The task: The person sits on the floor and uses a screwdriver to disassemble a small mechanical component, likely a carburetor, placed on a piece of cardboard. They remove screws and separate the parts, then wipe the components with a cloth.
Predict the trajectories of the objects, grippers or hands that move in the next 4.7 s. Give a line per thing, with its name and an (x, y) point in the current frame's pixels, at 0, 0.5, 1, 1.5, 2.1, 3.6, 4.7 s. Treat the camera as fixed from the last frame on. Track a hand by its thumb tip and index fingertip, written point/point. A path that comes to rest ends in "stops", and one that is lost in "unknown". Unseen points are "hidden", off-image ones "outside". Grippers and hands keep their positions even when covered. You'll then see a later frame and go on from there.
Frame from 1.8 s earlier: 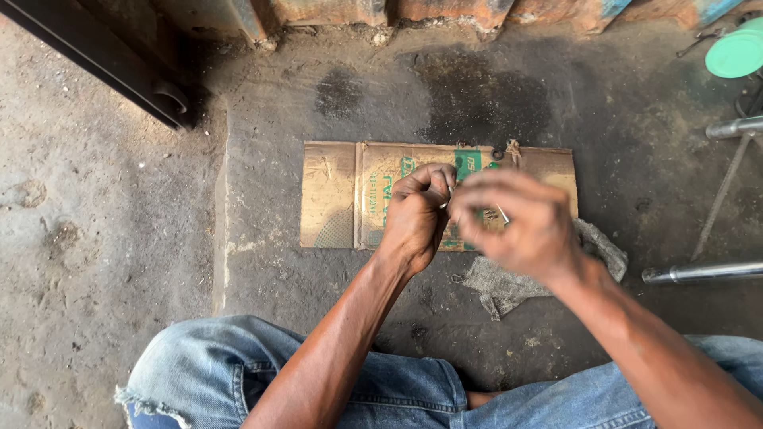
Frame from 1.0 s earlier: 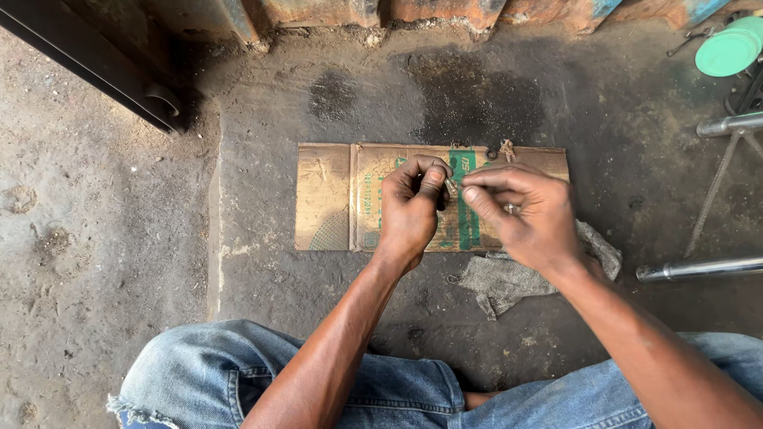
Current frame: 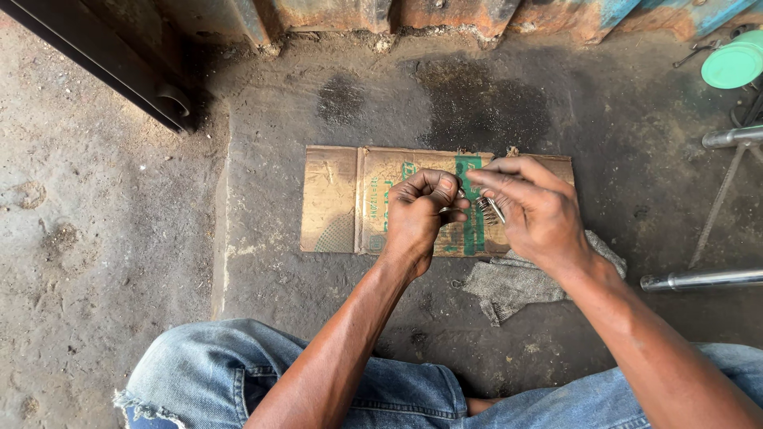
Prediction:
left hand: (451, 177)/(457, 186) (452, 183)/(455, 184) (452, 185)/(454, 187) (458, 186)/(461, 187) (459, 194)/(460, 196) (459, 184)/(463, 189) (458, 188)/(457, 188)
right hand: (496, 189)/(472, 174) (487, 196)/(471, 200) (489, 205)/(470, 207) (497, 182)/(486, 175) (476, 186)/(482, 190) (492, 186)/(470, 181) (474, 184)/(476, 197)

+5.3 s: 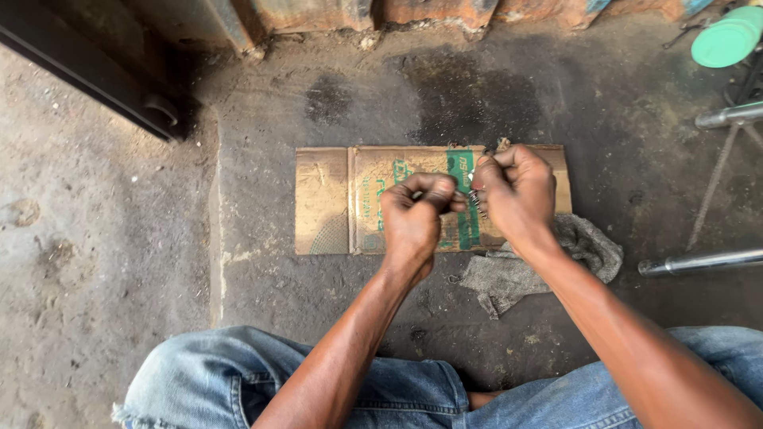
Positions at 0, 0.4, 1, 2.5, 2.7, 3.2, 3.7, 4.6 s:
small reddish sandpaper piece: (476, 182) (457, 192) (456, 194) hidden hidden hidden hidden (478, 184)
left hand: (448, 182)/(452, 183) (433, 178)/(442, 182) (435, 179)/(451, 184) (448, 184)/(457, 198) (441, 184)/(448, 198) (454, 194)/(456, 207) (449, 187)/(453, 209) (445, 184)/(453, 200)
right hand: (485, 160)/(484, 169) (462, 171)/(462, 182) (458, 176)/(457, 184) (462, 176)/(458, 185) (480, 163)/(478, 175) (475, 157)/(476, 168) (464, 169)/(464, 181) (484, 163)/(486, 173)

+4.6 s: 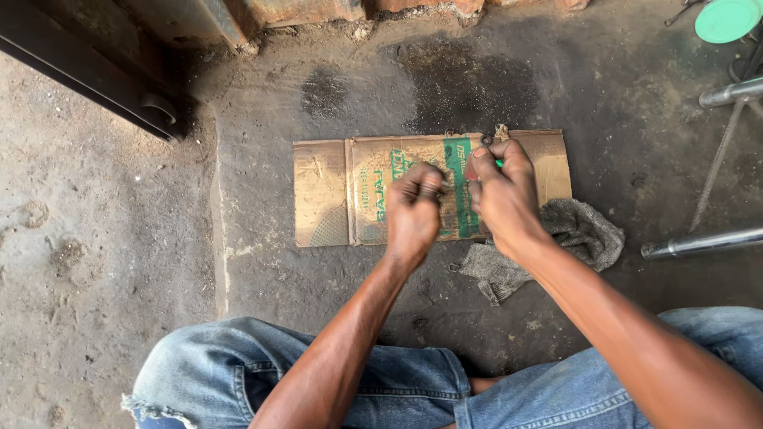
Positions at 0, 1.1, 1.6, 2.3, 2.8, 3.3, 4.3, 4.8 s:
small reddish sandpaper piece: (471, 172) (458, 184) (455, 183) (465, 173) hidden hidden hidden hidden
left hand: (438, 173)/(447, 189) (435, 183)/(447, 189) (431, 179)/(441, 190) (429, 168)/(440, 181) (428, 165)/(433, 184) (420, 166)/(431, 184) (445, 173)/(447, 185) (435, 183)/(443, 189)
right hand: (477, 150)/(479, 160) (465, 164)/(468, 177) (466, 166)/(470, 178) (474, 158)/(480, 168) (470, 154)/(476, 170) (465, 162)/(469, 177) (460, 166)/(466, 167) (458, 169)/(463, 176)

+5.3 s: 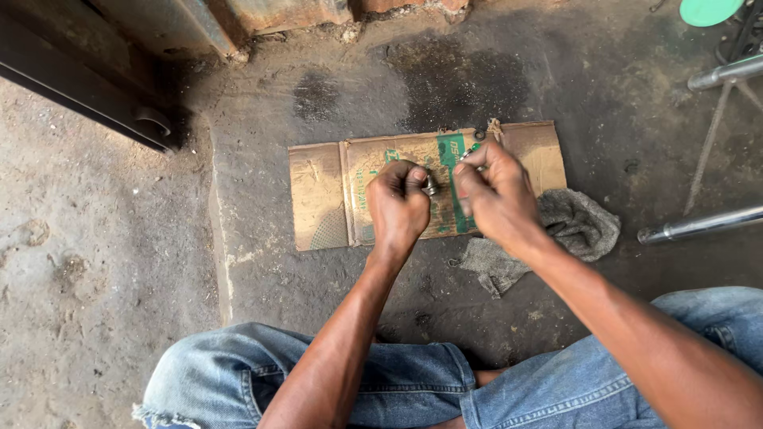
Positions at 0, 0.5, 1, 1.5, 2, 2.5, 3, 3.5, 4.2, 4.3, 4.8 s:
small metal pin: (429, 186) (432, 189) (435, 172) (434, 160) (439, 169) hidden hidden hidden hidden hidden hidden
left hand: (417, 172)/(427, 179) (428, 167)/(437, 180) (428, 165)/(434, 178) (431, 164)/(440, 146) (444, 178)/(439, 153) (445, 175)/(439, 166) (447, 176)/(437, 172) (450, 177)/(441, 172) (444, 178)/(439, 167) stops
right hand: (462, 173)/(464, 175) (480, 146)/(480, 151) (457, 166)/(457, 164) (463, 158)/(460, 150) (449, 172)/(451, 162) (454, 175)/(453, 169) (453, 178)/(452, 174) (457, 172)/(457, 167) (448, 173)/(447, 169) (451, 186)/(446, 180) (452, 173)/(451, 170)

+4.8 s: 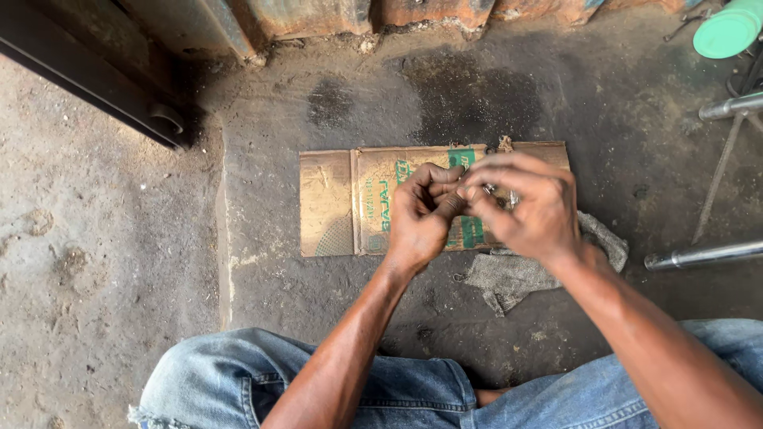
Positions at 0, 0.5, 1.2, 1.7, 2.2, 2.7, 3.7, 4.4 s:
left hand: (465, 193)/(462, 179) (459, 192)/(458, 173) (459, 183)/(463, 164) (463, 189)/(463, 170) (455, 191)/(461, 175) (462, 188)/(453, 166) (464, 196)/(462, 179) (464, 190)/(455, 166)
right hand: (472, 186)/(471, 183) (467, 197)/(465, 189) (490, 174)/(487, 163) (467, 192)/(465, 181) (463, 205)/(461, 197) (493, 172)/(488, 162) (487, 170)/(486, 161) (475, 189)/(475, 178)

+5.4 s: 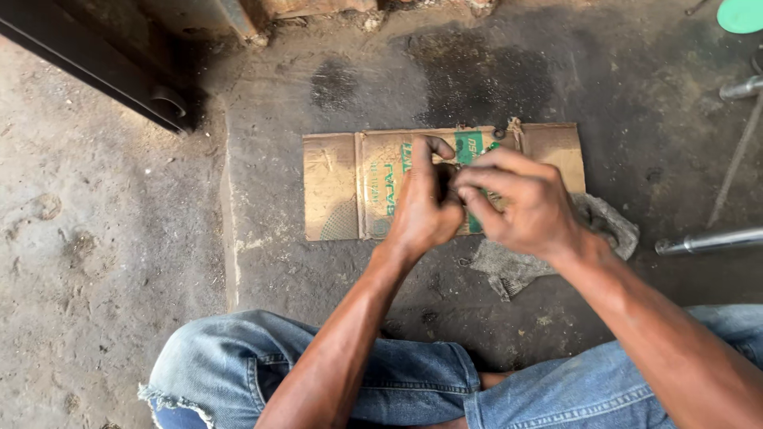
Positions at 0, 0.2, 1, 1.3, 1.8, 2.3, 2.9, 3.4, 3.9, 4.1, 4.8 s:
grey cloth rag: (532, 260) (532, 260) (532, 260) (532, 260) (532, 260) (532, 260) (532, 260) (532, 260) (522, 258) (525, 248) (500, 247)
green-handled screwdriver: (501, 197) (501, 197) (501, 197) (501, 197) (501, 197) (501, 197) (513, 214) (522, 280) (522, 280) (522, 280) hidden
left hand: (450, 187)/(444, 152) (450, 185)/(442, 155) (461, 176)/(452, 144) (464, 178)/(453, 137) (438, 173)/(442, 173) (425, 195)/(430, 190) (411, 217)/(418, 174) (465, 208)/(463, 209) (421, 203)/(423, 210) (426, 213)/(432, 212) (461, 219)/(444, 205)
right hand: (467, 191)/(461, 182) (469, 191)/(461, 180) (514, 150)/(510, 140) (480, 188)/(476, 178) (499, 197)/(494, 188) (537, 193)/(522, 183) (515, 206)/(500, 193) (477, 208)/(474, 204) (509, 255)/(498, 248) (514, 221)/(506, 211) (467, 222)/(455, 211)

